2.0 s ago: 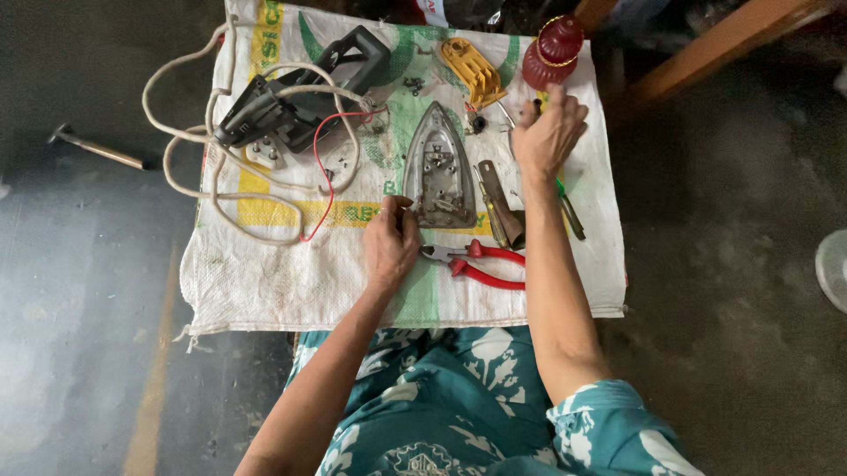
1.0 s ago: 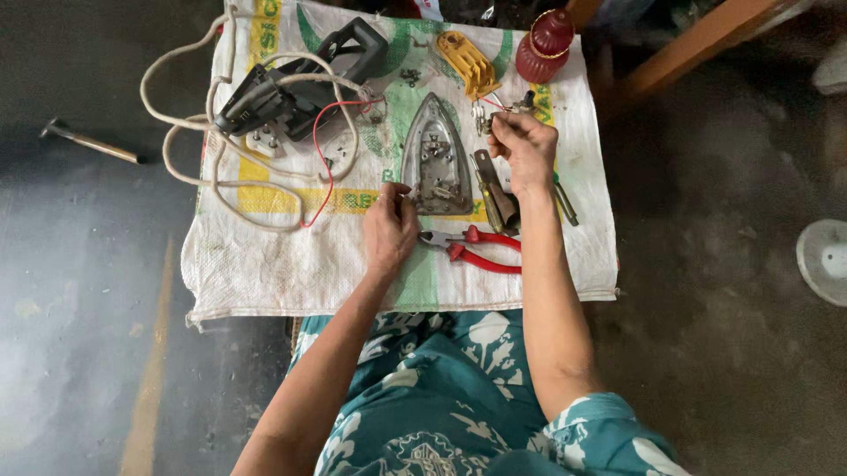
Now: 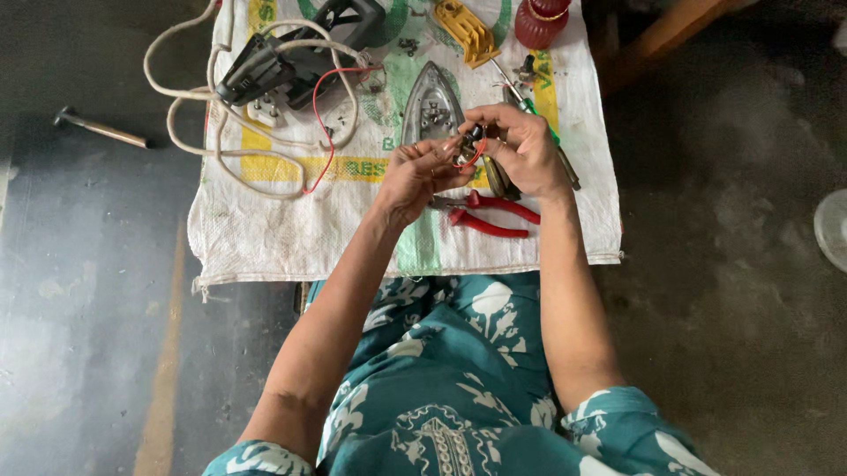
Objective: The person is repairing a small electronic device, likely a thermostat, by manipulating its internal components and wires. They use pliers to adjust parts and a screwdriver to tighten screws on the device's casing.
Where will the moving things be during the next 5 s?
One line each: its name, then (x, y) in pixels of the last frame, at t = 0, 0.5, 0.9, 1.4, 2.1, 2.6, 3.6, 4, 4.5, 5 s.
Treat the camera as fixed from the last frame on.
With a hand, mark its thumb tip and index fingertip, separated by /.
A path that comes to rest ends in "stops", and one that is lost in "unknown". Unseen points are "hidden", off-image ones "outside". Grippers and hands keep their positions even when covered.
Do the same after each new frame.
thermostat with black knob and red wire: (467, 141) (457, 139) (455, 139) (443, 129) (445, 128) (440, 123) (440, 115) (459, 119) (462, 115) (476, 122)
left hand: (446, 145)/(455, 150) (448, 154)/(450, 135) (449, 156)/(447, 137) (438, 146)/(438, 127) (443, 143)/(441, 121) (441, 142)/(439, 117) (437, 130)/(441, 120) (451, 131)/(454, 123) (445, 130)/(455, 119) (391, 133)/(400, 120)
right hand: (474, 145)/(469, 114) (493, 136)/(496, 103) (474, 143)/(476, 129) (482, 146)/(485, 144) (487, 166)/(507, 135) (460, 161)/(463, 158) (489, 147)/(494, 136) (512, 131)/(488, 127) (460, 137)/(469, 128) (488, 132)/(484, 125)

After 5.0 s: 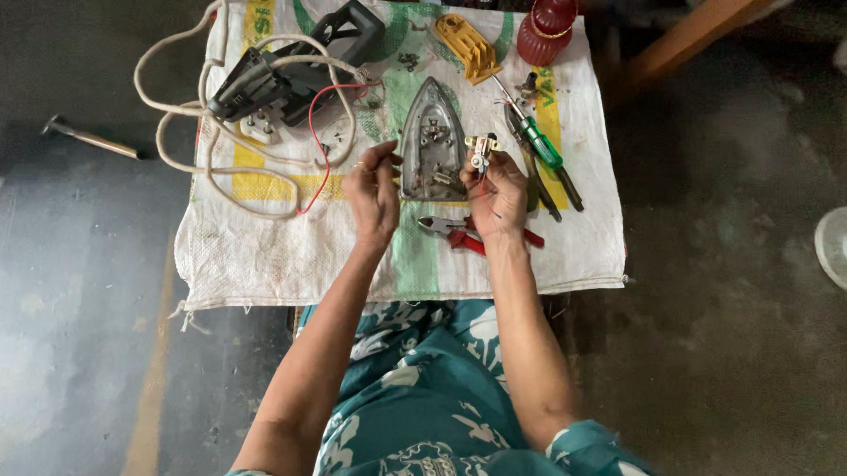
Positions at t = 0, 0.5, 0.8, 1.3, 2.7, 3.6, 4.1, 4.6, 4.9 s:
left hand: (387, 161)/(397, 147) (392, 170)/(399, 160) (389, 172)/(396, 162) (392, 173)/(394, 159) (468, 181)/(453, 141) (477, 177)/(466, 168) (478, 171)/(460, 161) (489, 188)/(478, 145) (481, 176)/(458, 149)

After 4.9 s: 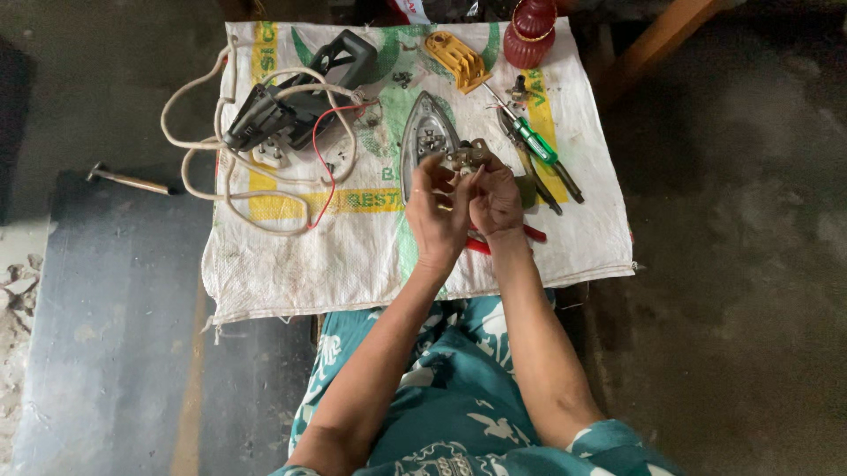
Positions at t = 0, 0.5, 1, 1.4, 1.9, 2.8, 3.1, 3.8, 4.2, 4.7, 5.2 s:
thermostat with black knob and red wire: (464, 159) (451, 156) (456, 151) (450, 153) (450, 162) (458, 161) (460, 166) (468, 184) (469, 156) (482, 152) (486, 153)
small screw with white sleeve: hidden hidden hidden hidden hidden hidden (445, 166) (434, 184) (435, 182) hidden hidden
left hand: (471, 177)/(446, 154) (460, 173)/(441, 163) (446, 164)/(430, 142) (441, 173)/(431, 146) (439, 180)/(431, 151) (457, 180)/(455, 162) (444, 176)/(451, 173) (451, 187)/(465, 200) (414, 176)/(429, 180) (449, 178)/(426, 154) (454, 174)/(448, 149)
right hand: (478, 172)/(475, 150) (474, 165)/(463, 151) (463, 156)/(467, 136) (451, 158)/(458, 142) (448, 167)/(457, 149) (468, 154)/(473, 159) (465, 159)/(478, 167) (471, 181)/(472, 169) (467, 144)/(462, 136) (496, 158)/(494, 141) (496, 162)/(491, 141)

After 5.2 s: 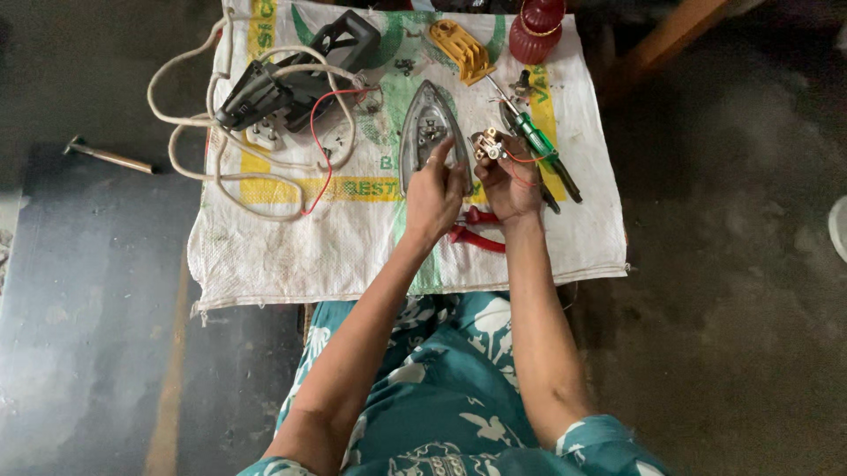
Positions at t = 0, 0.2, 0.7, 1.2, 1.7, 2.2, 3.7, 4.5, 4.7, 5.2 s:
left hand: (456, 165)/(451, 138) (471, 168)/(473, 151) (393, 163)/(392, 156) (393, 157)/(391, 152) (395, 158)/(392, 154) (397, 158)/(392, 155) (408, 158)/(396, 135) (499, 190)/(476, 140) (497, 189)/(475, 140) (482, 180)/(459, 163)

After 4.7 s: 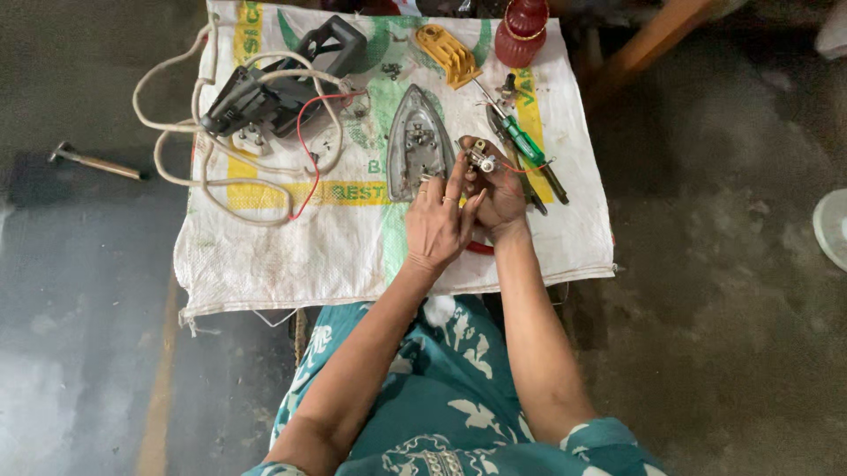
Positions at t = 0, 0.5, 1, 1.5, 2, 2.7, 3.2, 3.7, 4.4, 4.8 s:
thermostat with black knob and red wire: (479, 157) (478, 161) (463, 165) (459, 167) (436, 164) (446, 157) (450, 164) (445, 161) (425, 135) (415, 133)
left hand: (480, 198)/(458, 151) (465, 189)/(443, 173) (468, 184)/(450, 167) (459, 188)/(450, 168) (437, 185)/(428, 162) (426, 186)/(412, 153) (374, 177)/(373, 159) (376, 180)/(379, 167) stops
right hand: (489, 163)/(471, 143) (483, 168)/(471, 140) (476, 166)/(467, 142) (469, 168)/(468, 148) (514, 147)/(479, 145) (441, 168)/(460, 152) (462, 174)/(459, 150) (445, 172)/(457, 148) (419, 144)/(434, 116) (412, 145)/(429, 116)

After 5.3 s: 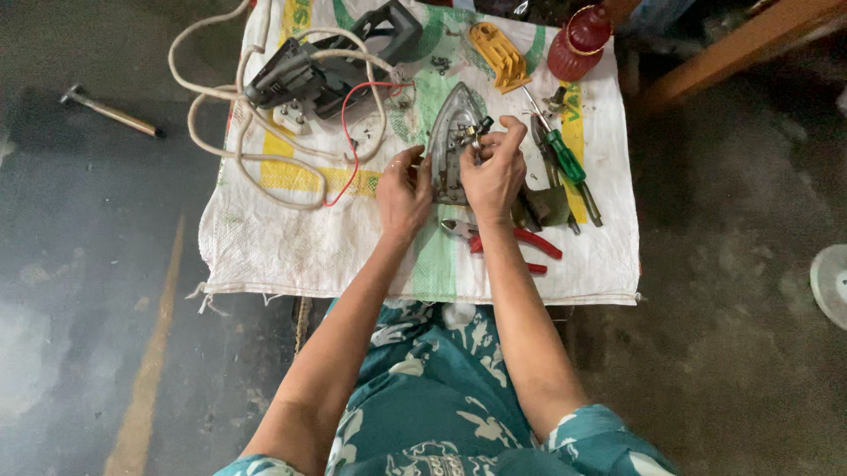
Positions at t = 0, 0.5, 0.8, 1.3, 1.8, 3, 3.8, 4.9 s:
left hand: (428, 161)/(422, 150) (458, 128)/(454, 129) (452, 123)/(458, 126) (455, 127)/(453, 135) (458, 127)/(454, 136) (450, 150)/(449, 129) (454, 152)/(454, 129) (497, 187)/(476, 157)
right hand: (471, 146)/(501, 119) (465, 149)/(507, 114) (467, 146)/(508, 122) (483, 140)/(482, 119) (471, 138)/(475, 118) (473, 138)/(474, 127) (474, 142)/(474, 131) (481, 142)/(481, 126)

